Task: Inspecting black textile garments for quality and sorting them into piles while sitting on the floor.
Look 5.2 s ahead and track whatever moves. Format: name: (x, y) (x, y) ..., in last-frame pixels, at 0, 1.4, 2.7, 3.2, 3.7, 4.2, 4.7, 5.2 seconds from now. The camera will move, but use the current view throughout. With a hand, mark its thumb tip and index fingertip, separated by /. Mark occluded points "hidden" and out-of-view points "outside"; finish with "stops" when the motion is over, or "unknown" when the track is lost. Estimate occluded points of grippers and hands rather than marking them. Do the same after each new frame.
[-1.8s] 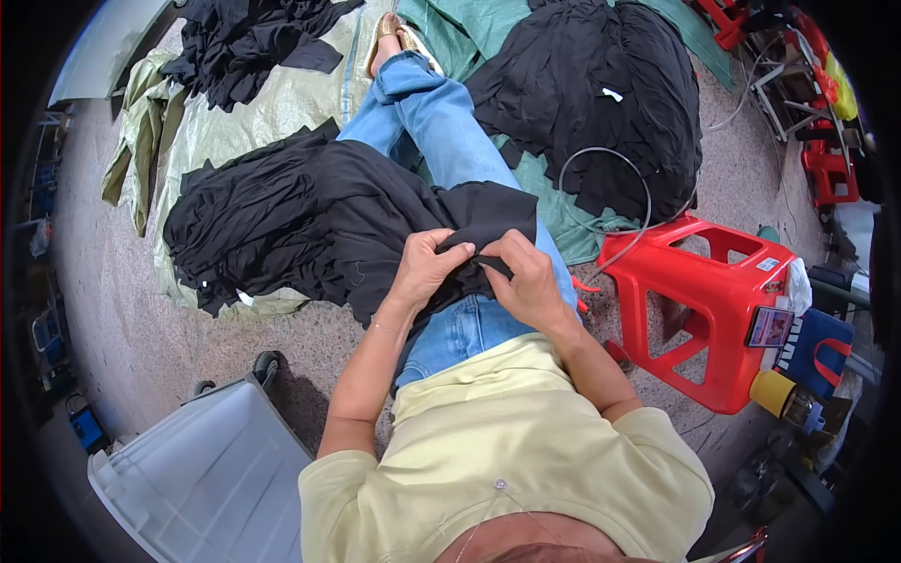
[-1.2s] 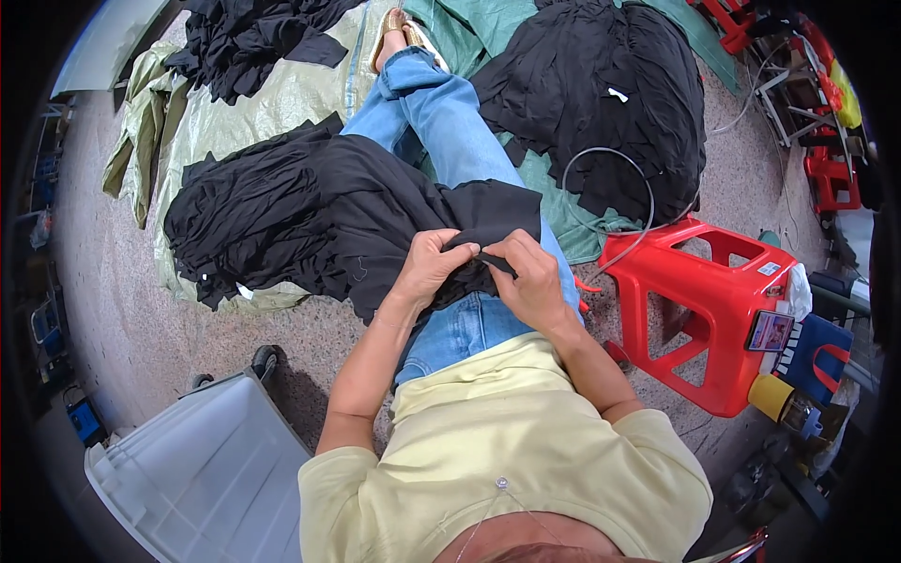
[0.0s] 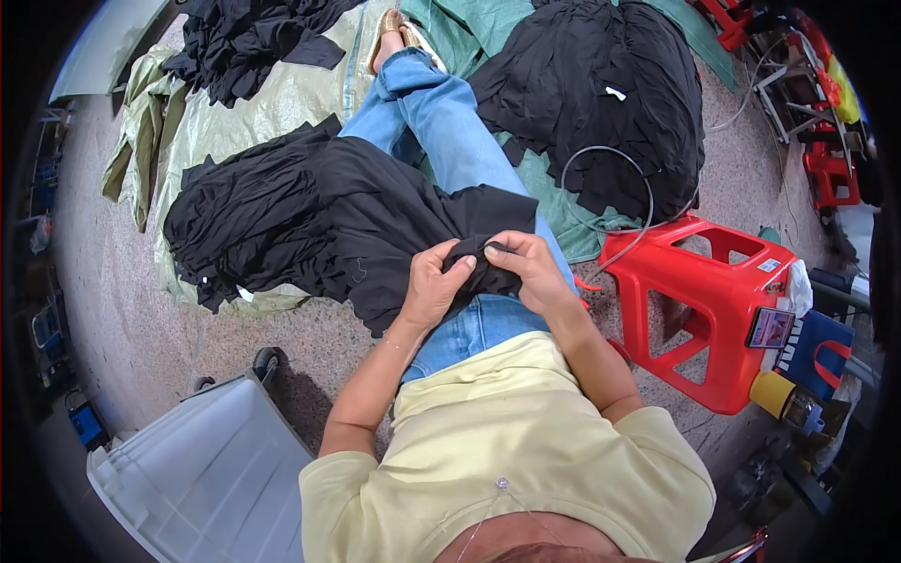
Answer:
black button-up shirt: (408, 236) (252, 33) (252, 33) (252, 33) (252, 33) hidden hidden hidden
bundle of black shirts: (253, 215) (253, 215) (253, 215) (264, 193) (164, 255) (130, 226) (459, 220) (447, 219)

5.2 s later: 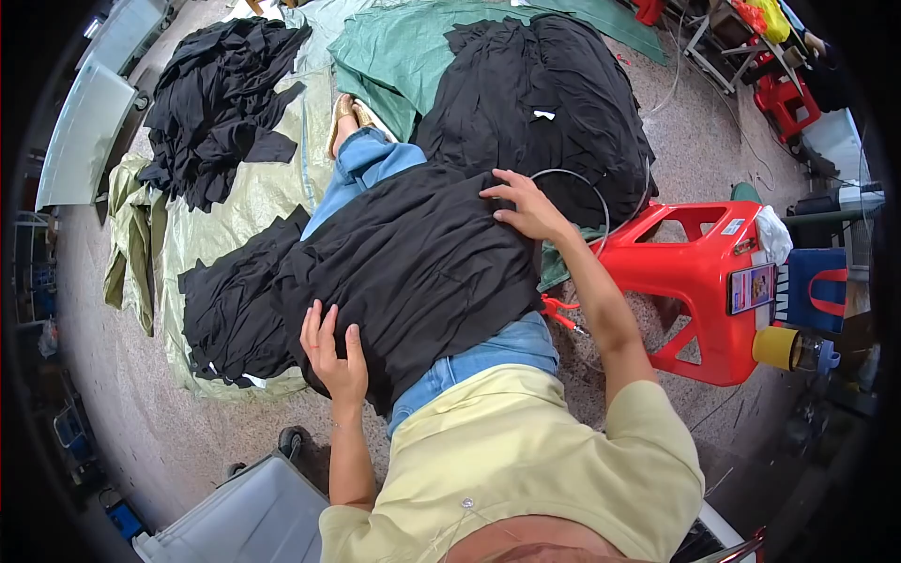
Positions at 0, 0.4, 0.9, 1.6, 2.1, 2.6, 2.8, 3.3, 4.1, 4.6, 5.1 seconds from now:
black button-up shirt: (415, 274) (417, 275) (410, 281) (416, 278) (445, 328) (362, 396) (390, 322) (420, 276) (416, 286) (399, 294) (386, 289)
left hand: (351, 326)/(334, 308) (383, 292)/(370, 271) (384, 374)/(377, 361) (422, 372)/(373, 338) (389, 351)/(379, 326) (104, 423)/(87, 374) (248, 286)/(225, 246) (415, 253)/(410, 236) (327, 294)/(320, 287) (358, 271)/(345, 262) (408, 214)/(407, 213)
right hand: (502, 213)/(488, 190) (500, 207)/(494, 192) (540, 236)/(539, 225) (531, 219)/(538, 214) (628, 157)/(621, 160) (688, 235)/(688, 199) (612, 196)/(612, 179) (767, 306)/(763, 295) (743, 264)/(738, 271) (415, 173)/(392, 176) (443, 143)/(433, 133)

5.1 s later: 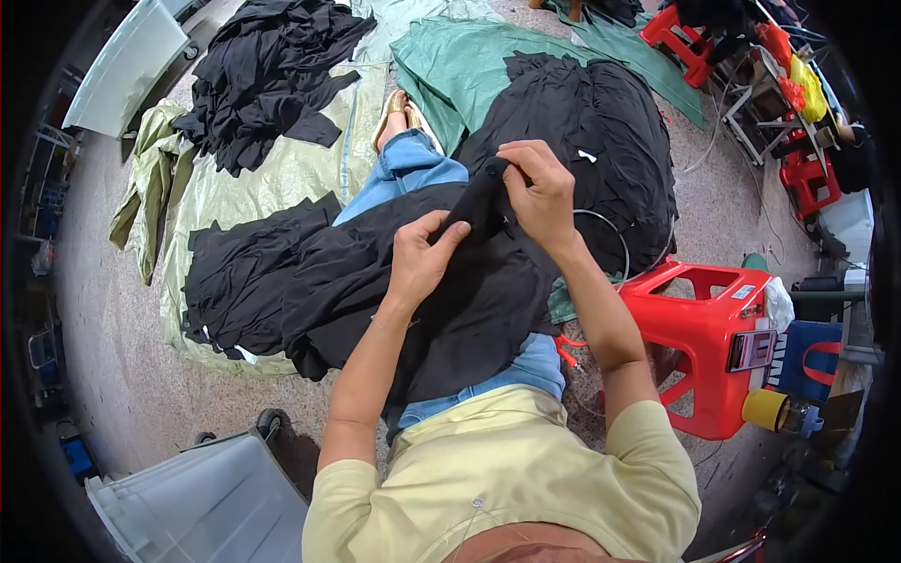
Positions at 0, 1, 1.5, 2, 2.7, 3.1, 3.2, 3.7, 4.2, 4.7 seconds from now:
black button-up shirt: (436, 289) (464, 280) (460, 281) (425, 291) (420, 290) (399, 294) (392, 295) (410, 295) (413, 292) (417, 285)
left hand: (458, 223)/(455, 222) (422, 300)/(416, 307) (425, 303)/(421, 310) (450, 328)/(442, 316) (442, 317)/(446, 321) (448, 317)/(452, 318) (449, 317)/(450, 314) (444, 326)/(440, 324) (424, 306)/(431, 317) (449, 290)/(451, 297)
right hand: (508, 163)/(502, 152) (442, 321)/(451, 313) (445, 322)/(449, 318) (461, 323)/(457, 315) (462, 318)/(460, 310) (467, 318)/(462, 311) (468, 317)/(462, 311) (459, 317)/(458, 316) (441, 344)/(443, 335) (447, 346)/(451, 336)

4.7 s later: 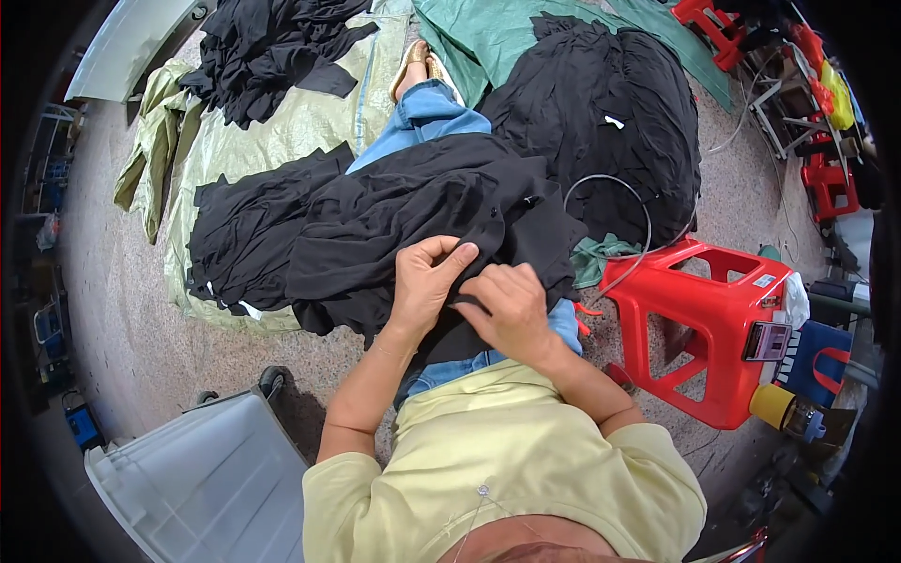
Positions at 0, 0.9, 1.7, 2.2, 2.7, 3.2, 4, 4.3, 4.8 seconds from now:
black button-up shirt: (436, 236) (435, 239) (463, 232) (469, 232) (446, 250) (437, 246) stops
left hand: (471, 244)/(472, 251) (463, 259)/(464, 267) (446, 275)/(441, 283) (448, 286)/(446, 283) (464, 290)/(462, 288) (449, 253)/(448, 288) (457, 244)/(459, 248) (472, 264)/(470, 269) (467, 270)/(465, 277)
right hand: (464, 304)/(471, 293) (485, 292)/(481, 282) (469, 289)/(469, 282) (466, 287)/(469, 277) (478, 281)/(471, 284) (473, 310)/(475, 304) (477, 293)/(479, 284) (494, 283)/(496, 276) (479, 319)/(480, 304)

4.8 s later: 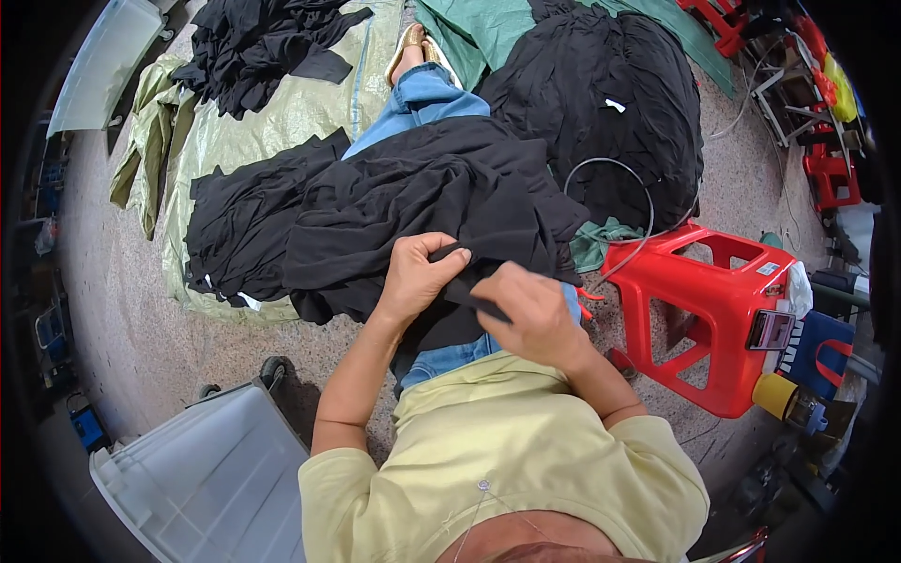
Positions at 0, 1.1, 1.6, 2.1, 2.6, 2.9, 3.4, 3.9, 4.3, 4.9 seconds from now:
black button-up shirt: (434, 228) (434, 229) (434, 229) (433, 231) (434, 231) (433, 232) (585, 337) outside (273, 20) (273, 20)
bundle of black shirts: hidden hidden hidden hidden hidden hidden (418, 219) (418, 219) (418, 219) (438, 218)
left hand: (468, 255)/(466, 262) (471, 286)/(467, 272) (465, 271)/(465, 284) (476, 293)/(470, 285) (468, 290)/(466, 288) (467, 272)/(471, 280) (482, 404)/(504, 287) (174, 39)/outside (370, 190)/(360, 174) (395, 257)/(394, 257)
right hand: (481, 305)/(482, 290) (493, 283)/(489, 270) (483, 285)/(485, 271) (490, 285)/(488, 272) (483, 279)/(486, 272) (474, 276)/(486, 280) (710, 328)/(711, 290) unknown

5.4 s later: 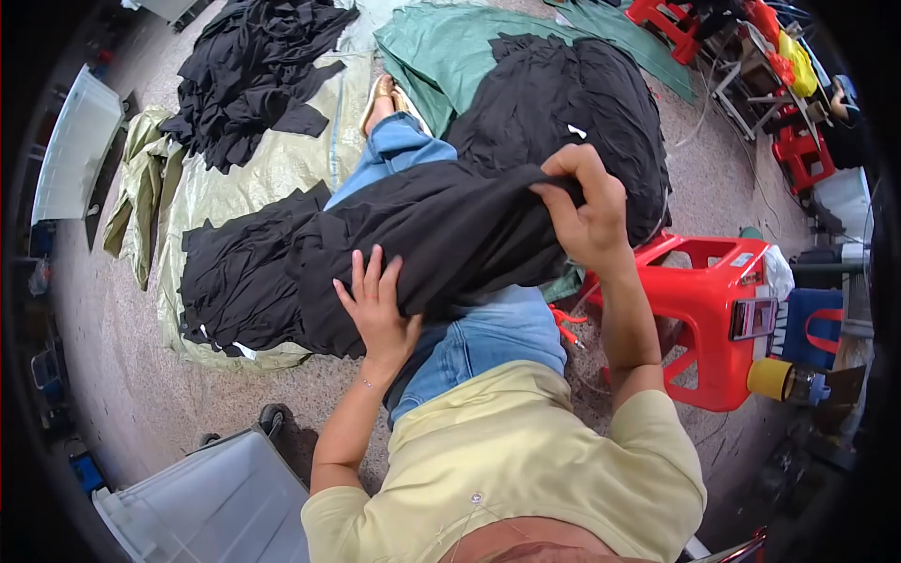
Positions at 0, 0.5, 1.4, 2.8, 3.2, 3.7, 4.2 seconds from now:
bundle of black shirts: (436, 246) (315, 256) (406, 240) (418, 271) (410, 265) (394, 267) (395, 265)
left hand: (417, 308)/(393, 268) (138, 298)/(132, 281) (408, 284)/(388, 264) (378, 238)/(375, 234) (424, 238)/(422, 225) (448, 230)/(443, 227) (452, 220)/(449, 223)
right hand: (535, 187)/(556, 176) (508, 138)/(493, 117) (516, 223)/(502, 197) (511, 210)/(512, 199) (464, 220)/(453, 206) (470, 208)/(464, 200) (482, 242)/(476, 218)

